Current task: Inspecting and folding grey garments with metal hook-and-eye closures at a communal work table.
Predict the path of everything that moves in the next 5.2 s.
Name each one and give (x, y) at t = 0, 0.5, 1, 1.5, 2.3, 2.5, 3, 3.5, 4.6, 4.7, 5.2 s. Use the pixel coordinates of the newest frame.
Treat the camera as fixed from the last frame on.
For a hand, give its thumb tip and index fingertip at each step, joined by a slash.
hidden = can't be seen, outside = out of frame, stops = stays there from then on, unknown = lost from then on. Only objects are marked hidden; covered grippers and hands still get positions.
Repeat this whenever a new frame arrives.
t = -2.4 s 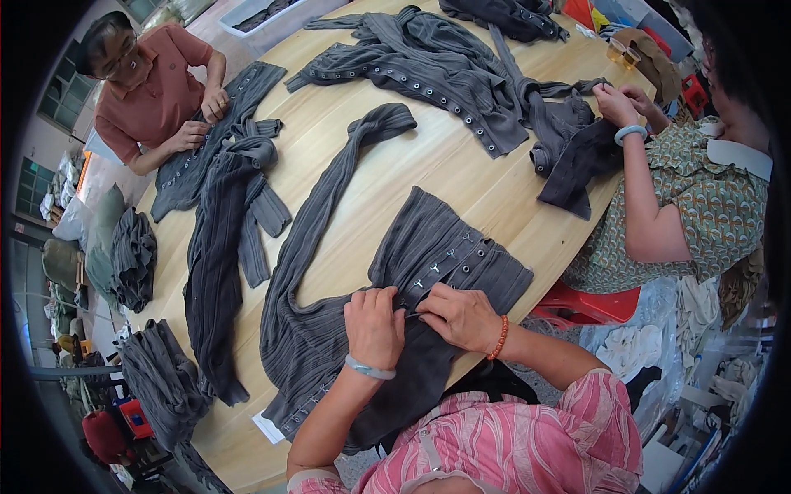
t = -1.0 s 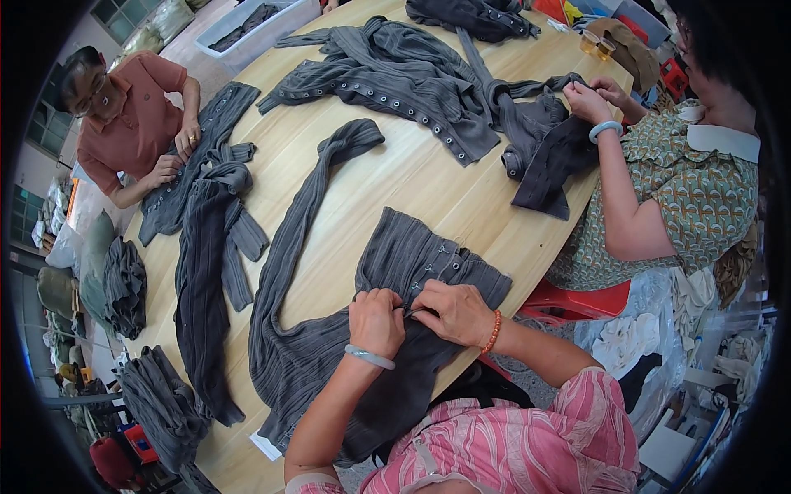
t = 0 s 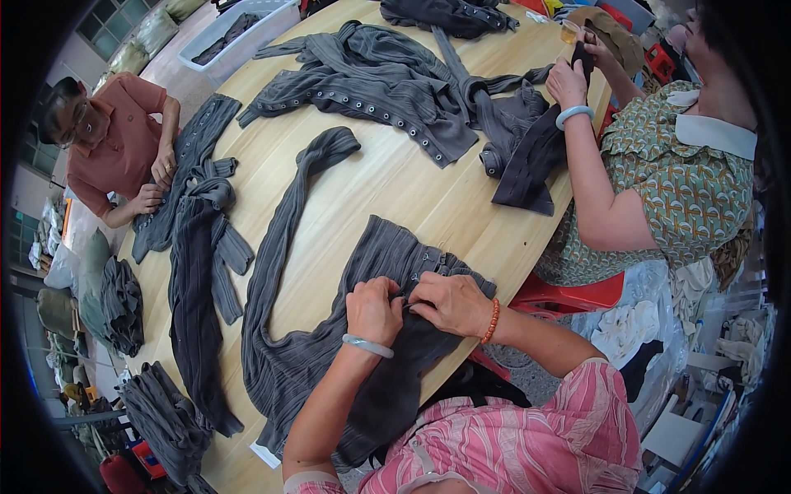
grey ribbed hook-and-eye top: (377, 331) (371, 333) (357, 334) (358, 338) (373, 342) (373, 338) (376, 338) (375, 334) (334, 329) (334, 340) (321, 355)
left hand: (396, 298)/(389, 289) (387, 300)/(385, 297) (408, 282)/(403, 273) (407, 285)/(402, 278) (420, 274)/(410, 269) (430, 268)/(421, 258) (427, 264)/(425, 260) (430, 289)/(423, 264) (357, 373)/(320, 341) (361, 385)/(315, 357) (337, 412)/(284, 397)
right hand: (414, 310)/(418, 303) (410, 302)/(420, 295) (428, 293)/(429, 284) (424, 293)/(427, 285) (446, 285)/(446, 276) (447, 280)/(448, 272) (439, 268)/(448, 265) (469, 236)/(475, 233) (360, 273)/(339, 252) (377, 287)/(355, 263) (340, 294)/(326, 275)

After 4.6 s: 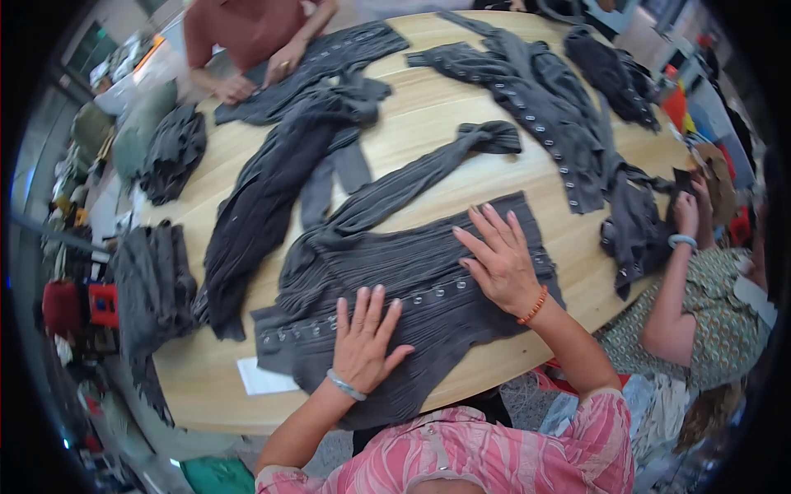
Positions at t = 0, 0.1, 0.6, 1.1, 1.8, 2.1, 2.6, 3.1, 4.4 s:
grey ribbed hook-and-eye top: (414, 294) (403, 303) (388, 312) (410, 304) (417, 305) (425, 301) (420, 296) (436, 294) (450, 288)
left hand: (405, 345)/(392, 298) (399, 358)/(373, 311) (360, 373)/(314, 332) (326, 356)/(305, 328) (296, 304)/(277, 296) (292, 310)/(283, 292) (294, 324)/(296, 310) (300, 330)/(306, 319) (395, 344)/(398, 306)
right hand: (468, 258)/(462, 229) (470, 278)/(465, 246) (443, 266)/(442, 243) (434, 157)/(432, 150) (485, 151)/(494, 141) (513, 129)/(510, 136) (611, 93)/(603, 89) (659, 114)/(655, 106) (605, 143)/(618, 150)

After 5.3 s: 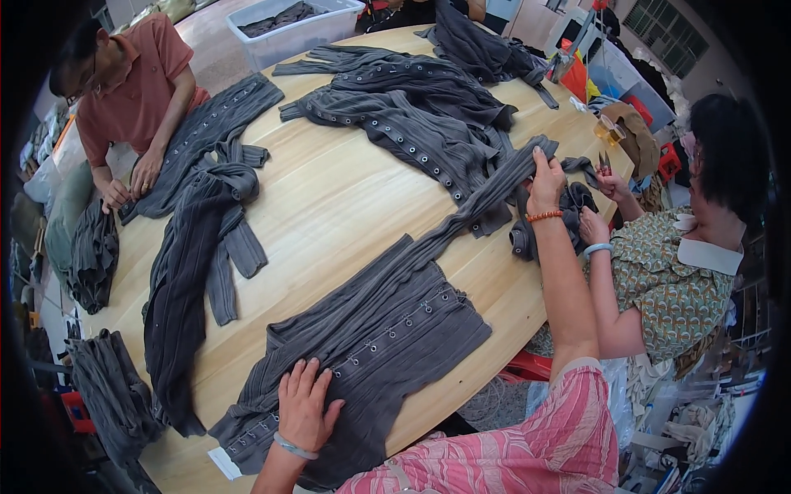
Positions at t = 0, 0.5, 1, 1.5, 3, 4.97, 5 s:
grey ribbed hook-and-eye top: (365, 348) (353, 358) (363, 361) (347, 355) (340, 366) (342, 397) (345, 396)
left hand: (339, 404)/(327, 373) (311, 377)/(307, 365) (322, 387)/(311, 364) (368, 371)/(359, 346) (321, 407)/(299, 391) (292, 468)/(293, 461) (287, 465)/(288, 458)
right hand: (536, 146)/(532, 148) (560, 137)/(556, 135) (377, 358)/(356, 341) (431, 287)/(432, 276) (375, 214)/(380, 170) (560, 353)/(548, 343) (558, 333)/(543, 327)

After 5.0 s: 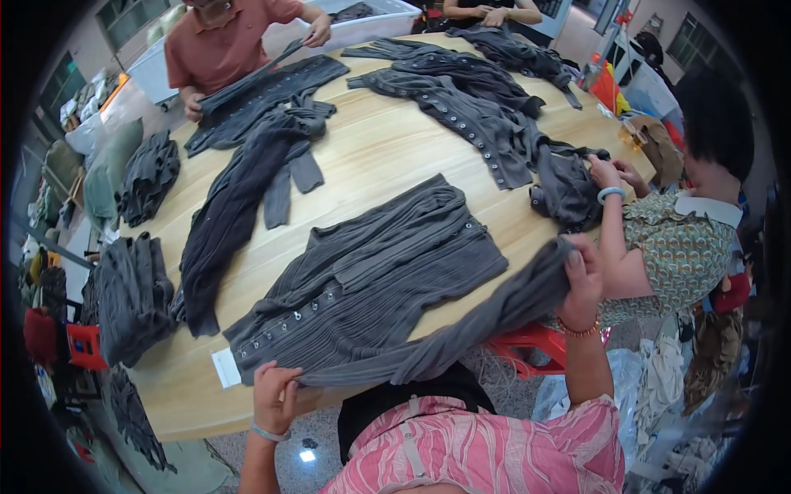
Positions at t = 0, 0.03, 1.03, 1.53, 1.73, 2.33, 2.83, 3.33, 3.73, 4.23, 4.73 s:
grey ribbed hook-and-eye top: (371, 278) (374, 277) (391, 271) (401, 264) (399, 269) (392, 264) (367, 282) (372, 279) (387, 258) (420, 253) (407, 256)
left hand: (295, 381)/(299, 371) (291, 376)/(295, 367) (371, 309)/(380, 287) (353, 285)/(339, 302) (359, 284)/(347, 300) (358, 298)/(344, 282) (286, 369)/(238, 358) (262, 365)/(237, 344) (274, 335)/(239, 308) (393, 304)/(369, 257) (375, 265)/(371, 262)
right hand: (567, 251)/(557, 247) (564, 236)/(552, 233) (491, 235)/(486, 232) (495, 234)/(493, 237) (485, 238)/(482, 236) (488, 232)/(489, 206) (428, 289)/(420, 247) (315, 377)/(283, 329) (273, 311)/(255, 283) (489, 218)/(522, 190) (440, 221)/(460, 209)

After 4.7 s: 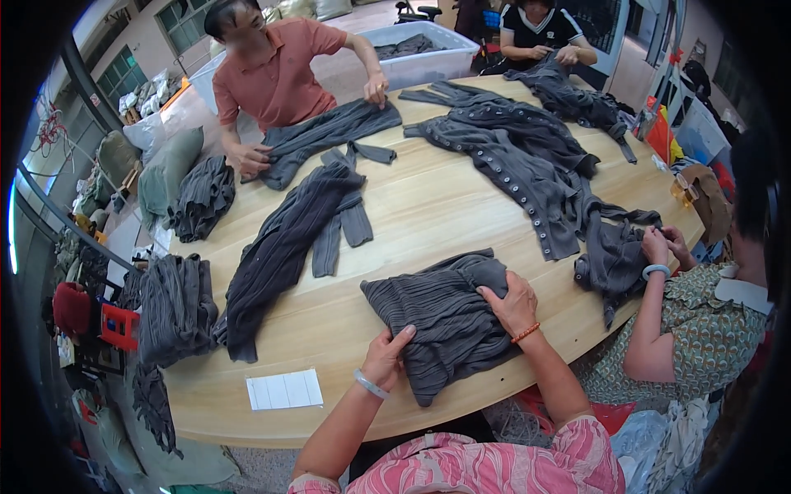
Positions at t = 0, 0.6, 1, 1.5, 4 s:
grey ribbed hook-and-eye top: (445, 321) (453, 313) (445, 312) (446, 317) (178, 308)
left hand: (412, 329)/(410, 323) (426, 317)/(418, 311) (403, 305)/(421, 304) (393, 305)/(419, 303) (184, 337)/(164, 328)
right hand: (481, 289)/(503, 278) (484, 282)/(504, 274) (480, 281)/(499, 274) (481, 282)/(500, 278) (178, 308)/(165, 295)

